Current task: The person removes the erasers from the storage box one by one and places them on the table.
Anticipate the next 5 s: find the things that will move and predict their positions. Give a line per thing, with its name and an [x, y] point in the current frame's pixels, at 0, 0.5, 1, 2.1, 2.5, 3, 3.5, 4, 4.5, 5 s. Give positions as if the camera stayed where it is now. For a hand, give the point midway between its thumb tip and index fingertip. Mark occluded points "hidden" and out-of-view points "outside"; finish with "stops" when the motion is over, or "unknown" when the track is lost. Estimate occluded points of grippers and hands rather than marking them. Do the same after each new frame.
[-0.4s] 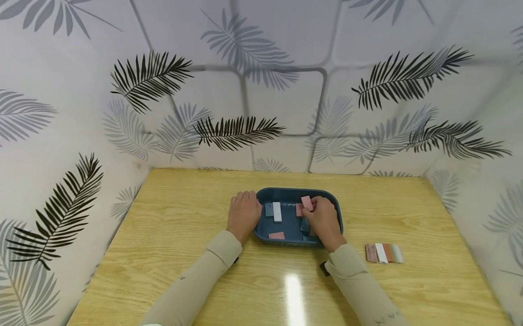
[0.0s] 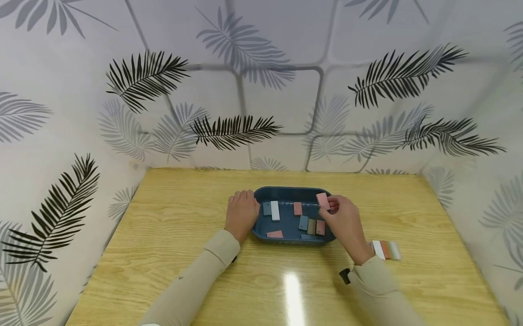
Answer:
pink eraser: [323, 201] [381, 219] [407, 241] [401, 249] [396, 248] stops
right hand: [320, 202] [373, 216] [398, 237] [393, 244] [389, 243] [386, 243] [378, 227] [321, 208] [299, 206] [295, 205]

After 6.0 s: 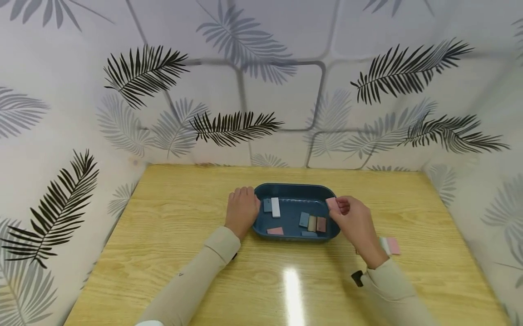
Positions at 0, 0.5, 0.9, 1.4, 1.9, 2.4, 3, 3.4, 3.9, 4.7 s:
pink eraser: [333, 206] [381, 233] [400, 258] [399, 262] stops
pink eraser: [321, 224] [321, 224] [321, 224] [321, 224] [321, 224] [321, 224] [321, 224] hidden hidden [311, 214]
right hand: [327, 201] [372, 224] [392, 248] [390, 253] [389, 252] [358, 226] [318, 223] [315, 221] [314, 218] [311, 211]

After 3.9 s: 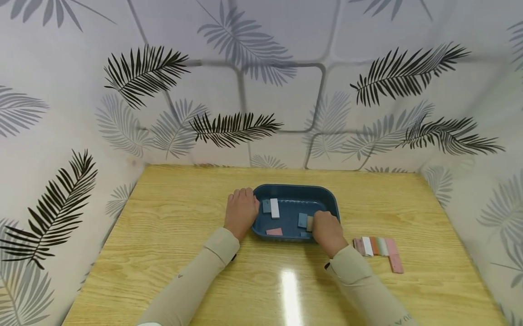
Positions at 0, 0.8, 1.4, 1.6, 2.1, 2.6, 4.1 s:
pink eraser: hidden [310, 215] [312, 209] [321, 212] [364, 233] [390, 261] hidden
right hand: [313, 219] [310, 211] [310, 208] [318, 210] [358, 228] [381, 254] [351, 231]

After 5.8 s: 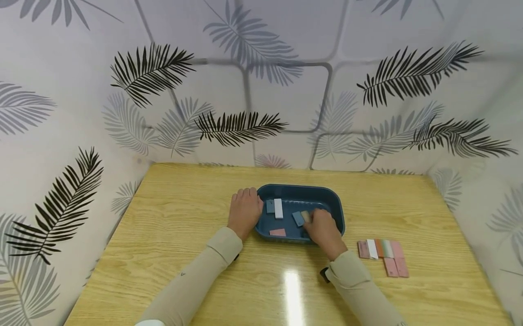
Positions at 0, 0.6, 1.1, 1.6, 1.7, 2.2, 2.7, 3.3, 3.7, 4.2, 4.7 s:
tan eraser: [306, 216] [305, 213] [323, 216] [359, 241] [365, 246] [387, 264] [385, 264] [383, 263] [383, 263] hidden hidden
right hand: [305, 218] [305, 212] [322, 216] [356, 238] [362, 243] [381, 262] [379, 263] [378, 262] [377, 259] [352, 234] [322, 225]

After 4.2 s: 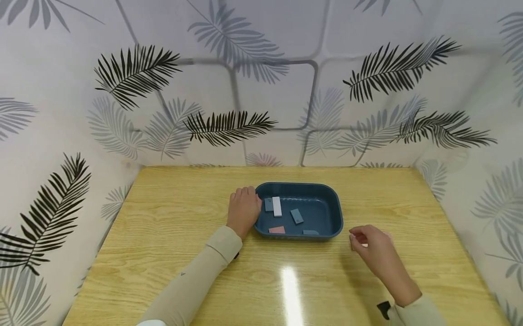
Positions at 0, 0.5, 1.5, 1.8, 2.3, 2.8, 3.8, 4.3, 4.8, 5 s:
blue eraser: [311, 233] [311, 233] [308, 232] [305, 228] [305, 221] [319, 224] [370, 255] [366, 255] stops
right hand: [344, 228] [314, 221] [306, 227] [303, 224] [303, 218] [314, 220] [363, 250] [360, 250] stops

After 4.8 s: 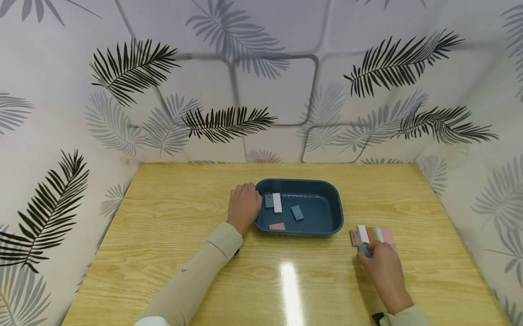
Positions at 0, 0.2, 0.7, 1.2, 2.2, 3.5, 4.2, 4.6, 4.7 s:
blue eraser: [297, 213] [297, 213] [297, 213] [297, 213] [297, 213] [301, 200] [351, 215] [391, 232] [397, 234]
right hand: [358, 245] [358, 244] [357, 243] [353, 232] [301, 208] [300, 199] [346, 212] [381, 226] [386, 229]

